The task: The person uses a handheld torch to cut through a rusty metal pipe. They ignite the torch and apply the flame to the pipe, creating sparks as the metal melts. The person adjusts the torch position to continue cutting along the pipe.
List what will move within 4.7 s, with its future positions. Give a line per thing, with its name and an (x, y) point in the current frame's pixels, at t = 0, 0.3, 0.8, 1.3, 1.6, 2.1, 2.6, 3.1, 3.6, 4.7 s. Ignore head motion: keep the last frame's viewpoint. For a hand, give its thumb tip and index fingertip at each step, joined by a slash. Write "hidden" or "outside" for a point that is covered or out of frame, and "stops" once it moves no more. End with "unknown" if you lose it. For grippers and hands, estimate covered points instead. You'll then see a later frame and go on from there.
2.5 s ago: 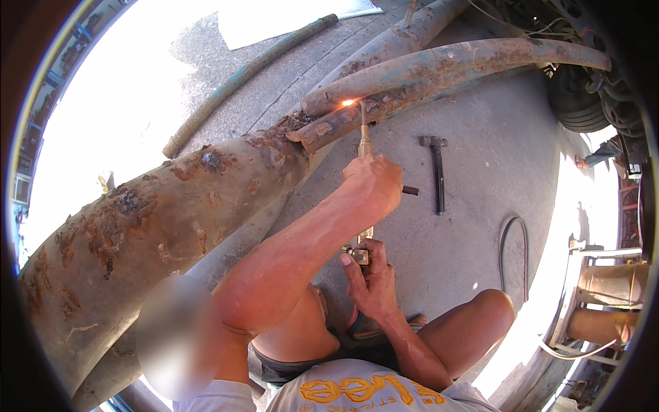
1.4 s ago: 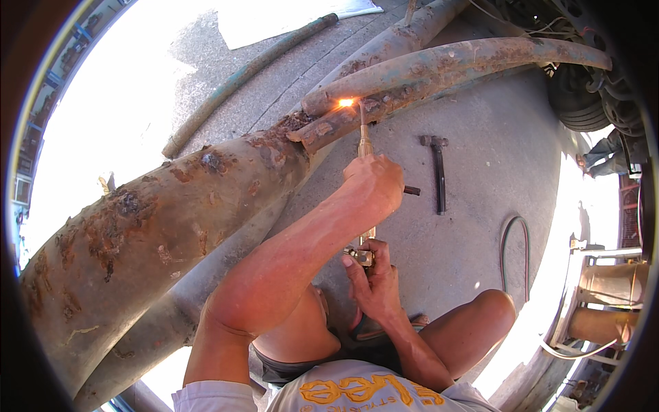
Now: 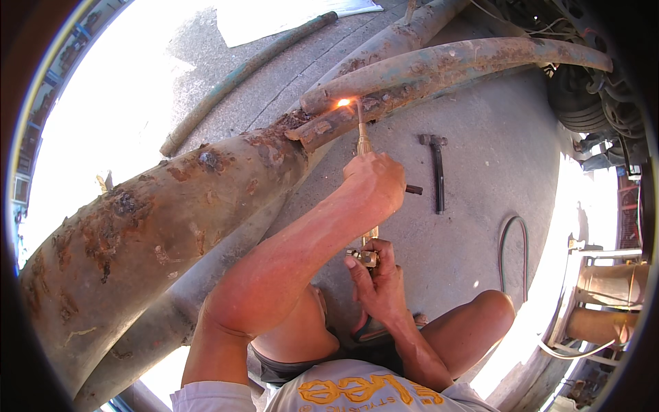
right hand: (349, 262)/(364, 250) (352, 261)/(368, 245) (358, 261)/(371, 246) (361, 258)/(370, 246) (361, 257)/(370, 245) (362, 257)/(369, 246) (364, 257)/(366, 247) (362, 256)/(366, 247) (357, 259)/(369, 246) (360, 260)/(377, 247)

